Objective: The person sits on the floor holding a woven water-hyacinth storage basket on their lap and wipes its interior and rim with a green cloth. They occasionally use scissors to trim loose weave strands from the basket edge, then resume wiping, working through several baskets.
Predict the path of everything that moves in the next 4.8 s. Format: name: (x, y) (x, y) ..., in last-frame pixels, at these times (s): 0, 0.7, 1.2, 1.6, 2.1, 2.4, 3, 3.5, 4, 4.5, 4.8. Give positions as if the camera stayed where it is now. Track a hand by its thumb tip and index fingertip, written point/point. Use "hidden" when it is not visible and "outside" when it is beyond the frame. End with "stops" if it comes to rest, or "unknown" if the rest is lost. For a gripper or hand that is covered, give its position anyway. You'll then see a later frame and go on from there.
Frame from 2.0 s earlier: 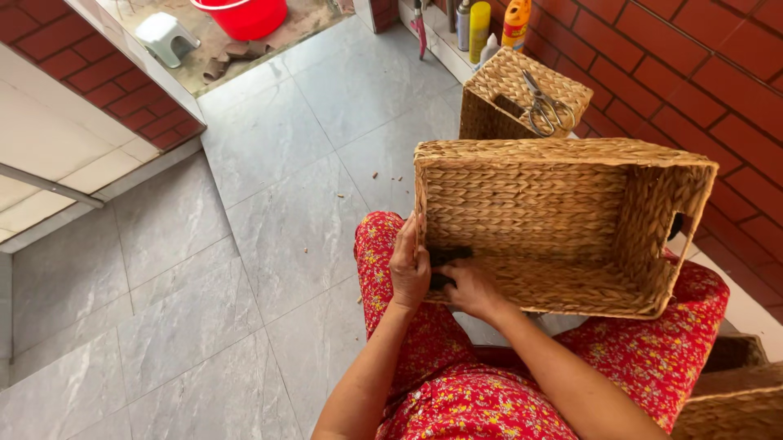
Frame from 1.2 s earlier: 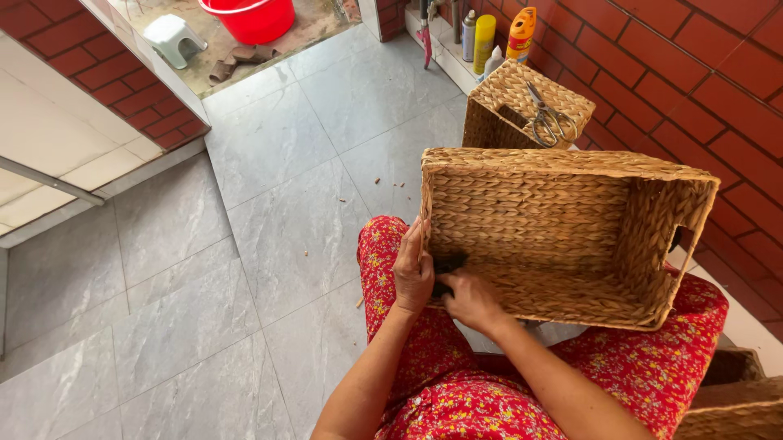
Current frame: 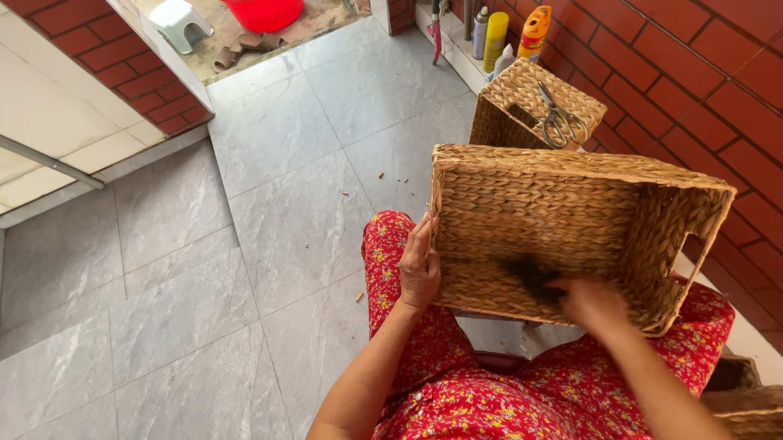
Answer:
large woven rectangular basket: (569, 236) (563, 237) (567, 238) (564, 239) (563, 227) (566, 186) (581, 209) (575, 209) (600, 201) (618, 199) (618, 196)
dark green cloth: (533, 277) (454, 266) (540, 269) (470, 270) (562, 271) (554, 284) (517, 281) (510, 280) (507, 274) (504, 268) (485, 259)
left hand: (427, 249)/(433, 217) (422, 249)/(428, 218) (424, 249)/(428, 217) (424, 247)/(429, 219) (425, 232)/(435, 198) (449, 175)/(485, 132) (581, 121)/(655, 92) (465, 248)/(431, 203) (509, 216)/(521, 154) (505, 236)/(507, 192) (487, 227)/(490, 178)
right hand: (564, 302)/(550, 282) (469, 287)/(456, 269) (533, 284)/(524, 272) (495, 289)/(480, 274) (585, 293)/(577, 270) (573, 290)/(573, 273) (528, 293)/(535, 274) (522, 295)/(528, 273) (449, 293)/(450, 277) (507, 297)/(506, 274) (470, 293)/(465, 274)

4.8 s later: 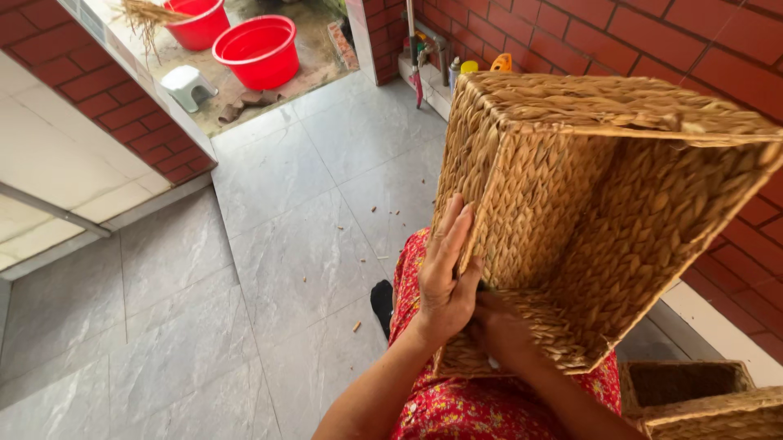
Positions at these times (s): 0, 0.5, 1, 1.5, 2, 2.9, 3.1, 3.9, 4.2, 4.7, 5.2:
dark green cloth: (482, 288) (502, 287) (530, 295) (514, 303) (497, 312) (502, 330) (503, 333) (519, 304) (524, 295) (513, 292) (502, 289)
left hand: (475, 254)/(471, 209) (485, 273)/(482, 233) (494, 269)/(493, 227) (483, 265)/(480, 224) (487, 265)/(485, 222) (493, 255)/(492, 207) (498, 260)/(497, 214) (495, 259)/(493, 212) (494, 260)/(497, 215) (476, 268)/(474, 232) (490, 254)/(499, 212)
right hand: (471, 323)/(464, 304) (496, 315)/(500, 300) (550, 325)/(546, 297) (484, 322)/(473, 294) (485, 317)/(488, 295) (454, 334)/(454, 315) (515, 344)/(507, 316) (475, 319)/(467, 297) (543, 317)/(541, 290) (463, 314)/(463, 296) (496, 311)/(500, 295)

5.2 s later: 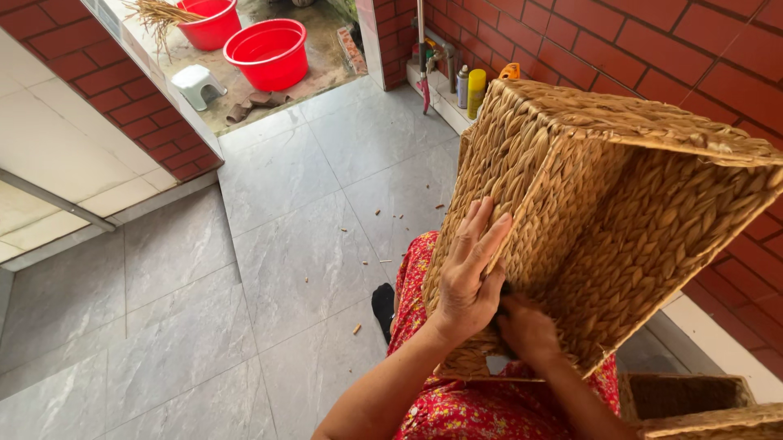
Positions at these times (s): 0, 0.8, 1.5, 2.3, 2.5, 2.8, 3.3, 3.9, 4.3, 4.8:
dark green cloth: (504, 297) (501, 329) (533, 322) (521, 322) (516, 328) (509, 336) (509, 330) (510, 323) (502, 350) (516, 332)
left hand: (495, 261)/(505, 219) (497, 268)/(511, 224) (515, 269)/(531, 222) (506, 267)/(523, 220) (502, 263)/(515, 218) (498, 277)/(513, 235) (498, 275)/(512, 233) (502, 280)/(512, 243) (505, 273)/(516, 235) (505, 267)/(517, 227)
right hand: (497, 319)/(502, 303) (498, 336)/(494, 316) (546, 348)/(542, 320) (528, 340)/(526, 312) (464, 339)/(467, 328) (519, 341)/(512, 317) (459, 338)/(459, 319) (510, 343)/(506, 314) (508, 340)/(505, 312) (460, 335)/(464, 320)

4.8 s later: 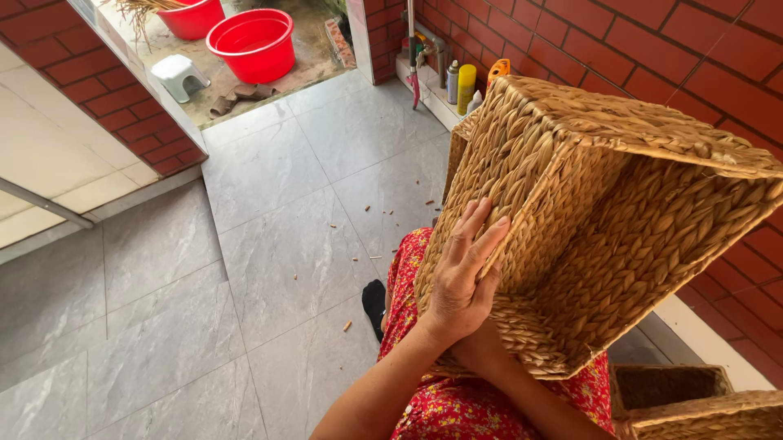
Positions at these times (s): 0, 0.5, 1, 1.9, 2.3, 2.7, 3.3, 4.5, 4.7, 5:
large woven rectangular basket: (585, 222) (585, 221) (577, 219) (573, 218) (581, 220) (580, 222) (564, 223) (599, 272) (595, 276) (600, 280)
dark green cloth: (503, 326) (515, 310) (491, 349) (507, 333) (499, 333) (489, 333) (483, 307) (609, 299) (596, 292) (553, 294)
left hand: (493, 261)/(505, 221) (499, 262)/(512, 221) (494, 264)/(507, 223) (491, 276)/(507, 234) (494, 269)/(511, 223) (484, 292)/(466, 242) (471, 312)/(435, 266) (433, 240)/(428, 165) (431, 231)/(428, 169) (431, 229)/(415, 193)
right hand: (448, 329)/(452, 315) (526, 333)/(523, 306) (494, 333)/(499, 316) (512, 333)/(509, 306) (470, 333)/(478, 324) (499, 326)/(496, 302) (496, 313)/(490, 291) (629, 297)/(636, 272) (609, 296)/(629, 272) (543, 305)/(548, 284)

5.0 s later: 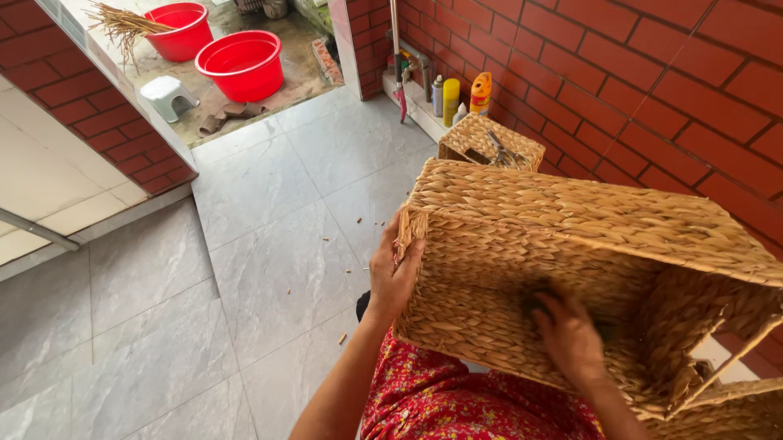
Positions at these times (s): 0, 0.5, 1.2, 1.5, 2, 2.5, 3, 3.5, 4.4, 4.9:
large woven rectangular basket: (585, 284) (594, 294) (576, 292) (585, 296) (583, 289) (567, 283) (575, 284) (567, 282) (567, 283) (574, 286)
dark green cloth: (542, 301) (458, 319) (437, 301) (440, 306) (505, 318) (468, 313) (545, 320) (442, 306) (449, 314) (554, 328)
left hand: (420, 240)/(402, 206) (431, 256)/(412, 220) (409, 246)/(387, 210) (410, 262)/(388, 227) (448, 256)/(433, 217) (437, 248)/(422, 210) (445, 248)/(431, 209) (430, 250)/(416, 212) (434, 253)/(418, 213) (444, 260)/(428, 220)
right hand: (534, 311)/(537, 291) (479, 326)/(469, 303) (417, 328)/(416, 299) (448, 332)/(441, 306) (535, 342)/(525, 319) (468, 322)/(474, 314) (574, 347)/(571, 337) (432, 335)/(428, 316) (456, 341)/(446, 315) (583, 362)/(581, 337)

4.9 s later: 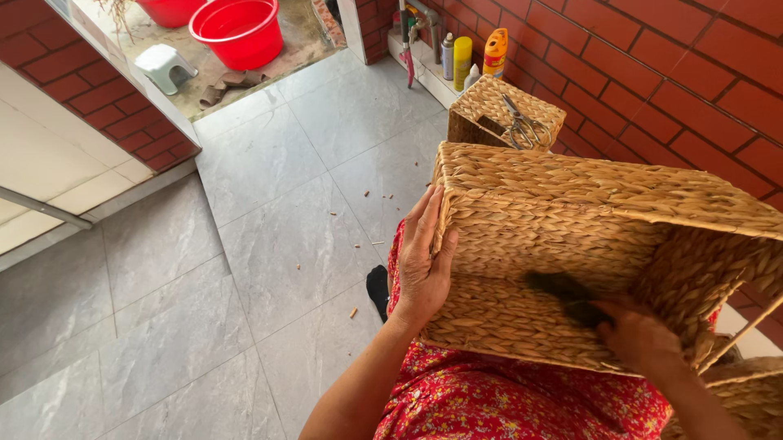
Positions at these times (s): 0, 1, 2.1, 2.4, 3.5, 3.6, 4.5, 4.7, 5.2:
large woven rectangular basket: (593, 257) (598, 257) (593, 257) (583, 260) (579, 261) (582, 261) (583, 257) (596, 260) (565, 268)
dark green cloth: (566, 296) (589, 291) (557, 285) (455, 284) (443, 284) (463, 282) (453, 290) (538, 296) (492, 306)
left hand: (455, 230)/(438, 189) (459, 235)/(443, 193) (453, 232)/(437, 190) (442, 229)/(424, 188) (439, 233)/(420, 192) (442, 233)/(422, 192) (445, 231)/(425, 188) (449, 237)/(427, 196) (418, 246)/(391, 204)
right hand: (596, 329)/(595, 304) (608, 308)/(613, 288) (568, 305)/(575, 295) (435, 313)/(431, 288) (439, 308)/(432, 283) (478, 306)/(473, 283) (465, 314)/(462, 289) (576, 315)/(592, 305) (453, 311)/(454, 295)

